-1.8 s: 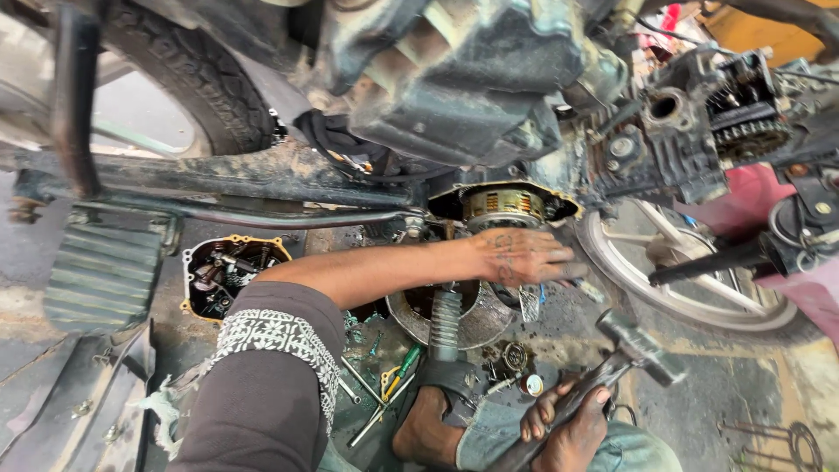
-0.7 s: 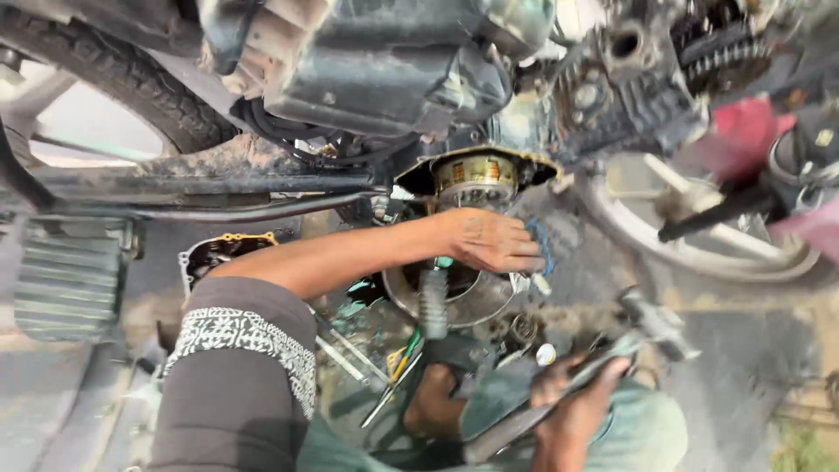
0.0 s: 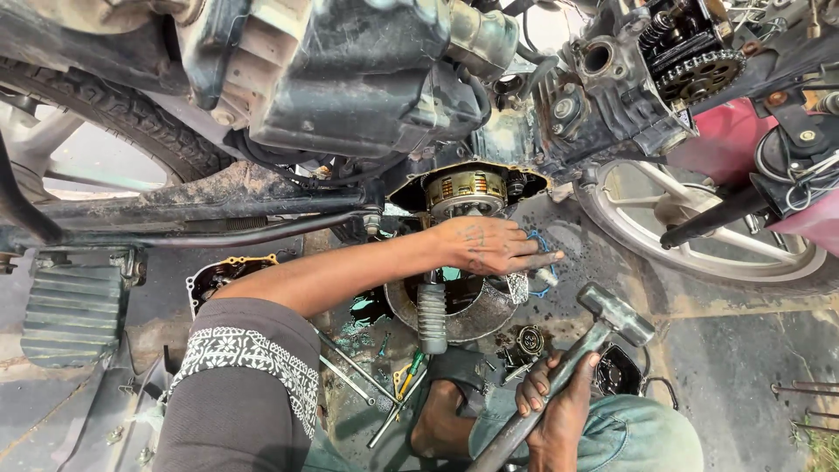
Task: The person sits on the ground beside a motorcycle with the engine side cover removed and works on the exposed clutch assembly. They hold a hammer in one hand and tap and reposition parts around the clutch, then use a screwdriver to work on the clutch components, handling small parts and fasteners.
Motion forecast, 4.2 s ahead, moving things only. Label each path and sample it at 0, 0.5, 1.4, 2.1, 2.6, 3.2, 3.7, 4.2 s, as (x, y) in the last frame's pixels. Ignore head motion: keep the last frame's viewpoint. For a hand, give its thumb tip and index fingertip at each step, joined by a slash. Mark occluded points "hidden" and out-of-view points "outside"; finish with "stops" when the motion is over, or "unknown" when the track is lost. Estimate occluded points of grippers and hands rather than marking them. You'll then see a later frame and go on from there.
steel-handled hammer: (574, 359) (578, 363) (556, 373) (525, 337) (524, 368) (519, 417) (464, 451) (409, 385)
flat steel chisel: (516, 257) (531, 255) (502, 263) (486, 235) (496, 243) (496, 304) (417, 357) (377, 384)
left hand: (516, 260)/(562, 255) (518, 257)/(558, 249) (507, 259)/(540, 256) (516, 249)/(529, 229) (503, 237)/(533, 234) (485, 291)/(520, 296) (436, 417)/(432, 412) (385, 409)/(381, 408)
right hand: (601, 362)/(553, 364) (612, 364)/(560, 361) (600, 364)/(554, 370) (591, 354)/(562, 365) (562, 358)/(531, 371) (555, 374)/(517, 381) (452, 396)/(444, 398) (415, 398)/(425, 377)

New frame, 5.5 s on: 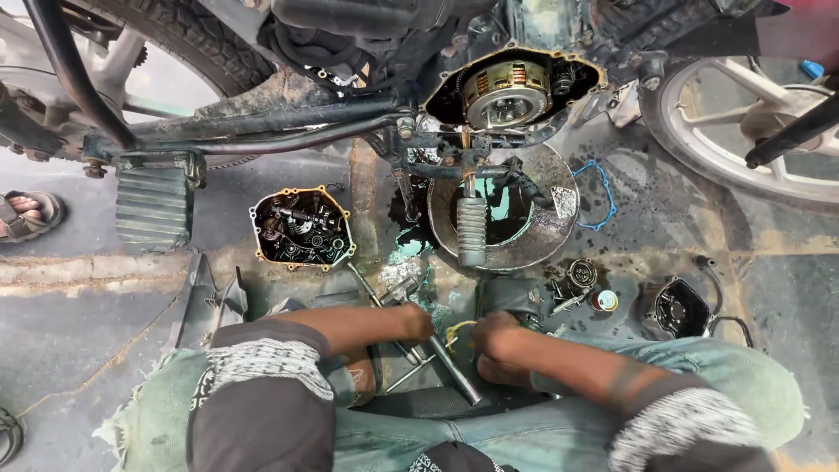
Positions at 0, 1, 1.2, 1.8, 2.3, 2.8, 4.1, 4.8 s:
steel-handled hammer: (433, 341) (433, 341) (433, 341) (433, 341) (433, 341) (433, 341) (433, 341) (423, 356)
flat steel chisel: (406, 346) (377, 354) (377, 354) (377, 354) (377, 354) (377, 354) (361, 308) (365, 332)
green and yellow screwdriver: (459, 328) (505, 221) (493, 217) (474, 214) (480, 219) (478, 294) (400, 345) (400, 345)
left hand: (424, 341)/(420, 333) (458, 109)/(489, 123) (463, 111)/(494, 122) (461, 110)/(500, 128) (467, 109)/(521, 127) (467, 110)/(474, 123) (392, 350)/(385, 352) (397, 371)/(401, 363)
right hand: (488, 345)/(489, 340) (495, 200)/(497, 164) (486, 201)/(491, 162) (480, 194)/(494, 152) (484, 192)/(479, 174) (463, 261)/(461, 214) (392, 296)/(416, 294) (392, 324)/(400, 312)

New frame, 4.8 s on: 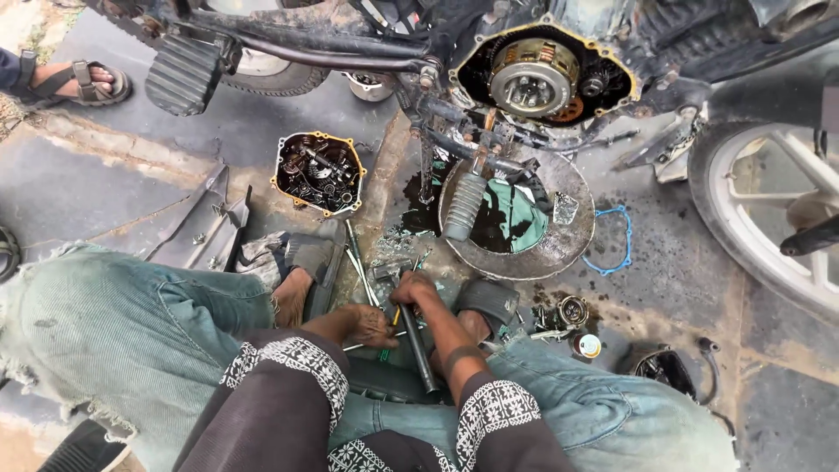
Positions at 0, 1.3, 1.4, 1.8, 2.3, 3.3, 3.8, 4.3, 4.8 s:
steel-handled hammer: (409, 321) (376, 299) (374, 298) (372, 302) (378, 302) (375, 285) (544, 281) (585, 266) (568, 279)
flat steel chisel: (368, 296) (563, 133) (566, 135) (559, 129) (576, 147) (590, 143) (592, 168) (580, 161) (544, 193)
left hand: (383, 342)/(390, 337) (589, 179)/(647, 172) (599, 171)/(657, 171) (619, 175)/(669, 141) (590, 187)/(655, 175) (604, 184)/(660, 152) (587, 174)/(647, 172) (573, 181)/(622, 170) (541, 201)/(584, 215)
right hand: (395, 298)/(407, 290) (396, 305)/(410, 303) (394, 306)/(410, 300) (393, 309)/(410, 302) (396, 307)/(416, 300) (407, 315)/(422, 331) (587, 310)/(569, 295) (650, 298)/(603, 269) (657, 315)/(599, 292)

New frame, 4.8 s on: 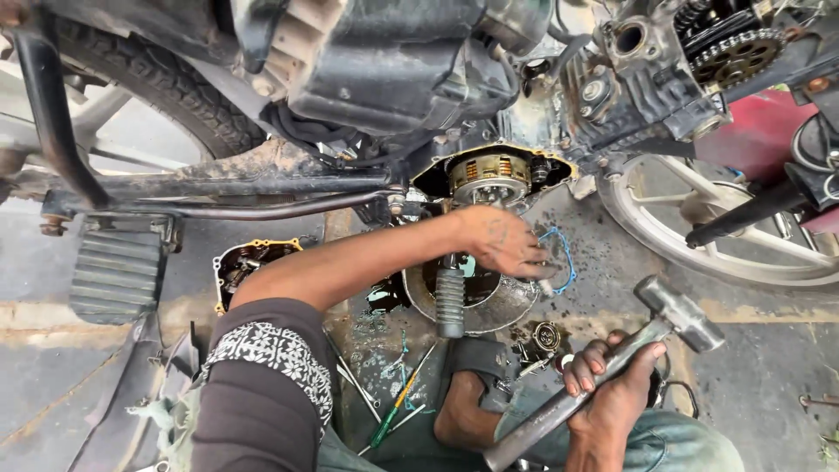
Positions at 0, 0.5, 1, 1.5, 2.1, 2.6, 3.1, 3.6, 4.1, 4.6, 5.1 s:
steel-handled hammer: (616, 363) (583, 350) (585, 346) (581, 342) (587, 349) (594, 370) (549, 347) (571, 346) stops
flat steel chisel: (522, 257) (528, 243) (547, 242) (550, 234) (559, 232) (547, 242) (525, 251) (524, 237) (532, 242) stops
left hand: (518, 262)/(557, 265) (529, 256)/(570, 271) (533, 251)/(576, 247) (541, 247)/(576, 238) (541, 236)/(583, 231) (517, 248)/(567, 237) (522, 261)/(547, 258) (521, 253)/(546, 251) (522, 252)/(556, 248) (526, 250)/(557, 253) (532, 248)/(558, 243)
right hand: (665, 350)/(608, 340) (622, 339)/(578, 336) (616, 341)/(571, 335) (608, 340)/(565, 334) (611, 346)/(566, 333) (647, 352)/(605, 337) (585, 330)/(550, 331) (606, 335)/(563, 334) stops

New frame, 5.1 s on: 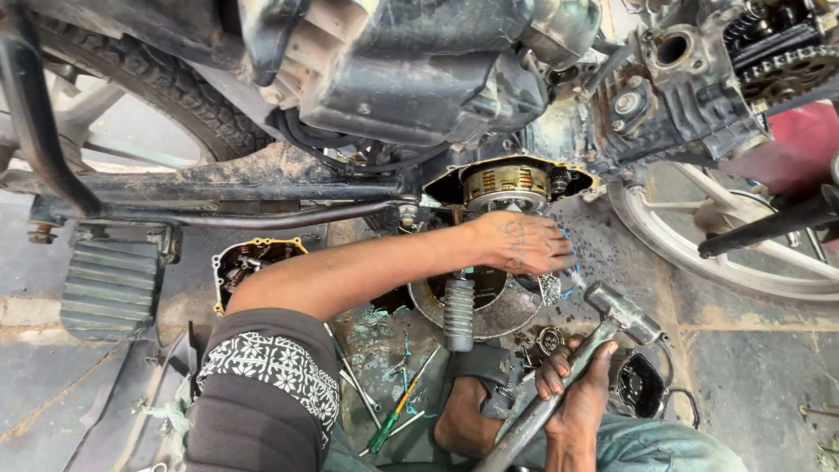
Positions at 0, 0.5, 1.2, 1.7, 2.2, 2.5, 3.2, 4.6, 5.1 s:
steel-handled hammer: (579, 362) (619, 390) (576, 372) (574, 366) (586, 381) (581, 376) (618, 384) (618, 389) (608, 378)
flat steel chisel: (547, 248) (551, 260) (559, 266) (550, 253) (543, 273) (556, 263) (572, 254) (532, 278) (551, 262)
left hand: (545, 261)/(572, 255) (539, 264)/(569, 254) (543, 266)/(570, 260) (528, 256)/(560, 247) (534, 283)/(565, 278) (554, 274)/(584, 268) (558, 257)/(600, 247) (531, 303)/(563, 303) (543, 277)/(583, 273)
right hand: (618, 349)/(572, 346) (662, 377)/(613, 361) (630, 368)/(582, 359) (616, 344)/(570, 346) (634, 363)/(585, 361) (625, 360)/(575, 358) (646, 384)/(601, 374) (662, 367)/(614, 373) (641, 356)/(598, 365)

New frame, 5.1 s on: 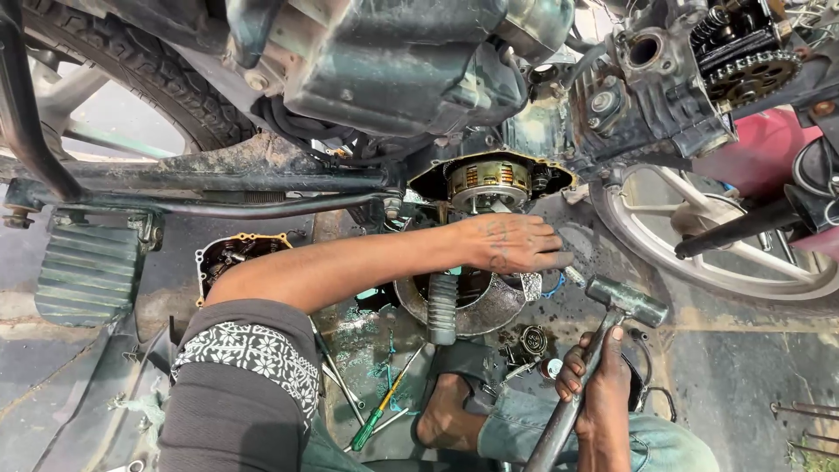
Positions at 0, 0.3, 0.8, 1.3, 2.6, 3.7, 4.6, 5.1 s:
steel-handled hammer: (593, 354) (592, 349) (592, 347) (597, 350) (629, 367) (602, 348) (581, 338) (564, 349)
flat steel chisel: (540, 245) (551, 242) (550, 243) (556, 242) (554, 237) (527, 271) (533, 243) (535, 244)
left hand: (532, 260)/(570, 255) (540, 251)/(581, 244) (539, 247)/(588, 250) (554, 261)/(577, 242) (542, 248)/(569, 234) (521, 278)/(551, 280) (533, 250)/(540, 245) (518, 243)/(545, 239)
right hand: (624, 332)/(583, 342) (621, 332)/(582, 343) (622, 330)/(581, 342) (632, 333)/(587, 341) (691, 357)/(629, 345) (639, 334)/(590, 338) (613, 323)/(569, 330) (609, 332)/(561, 331)

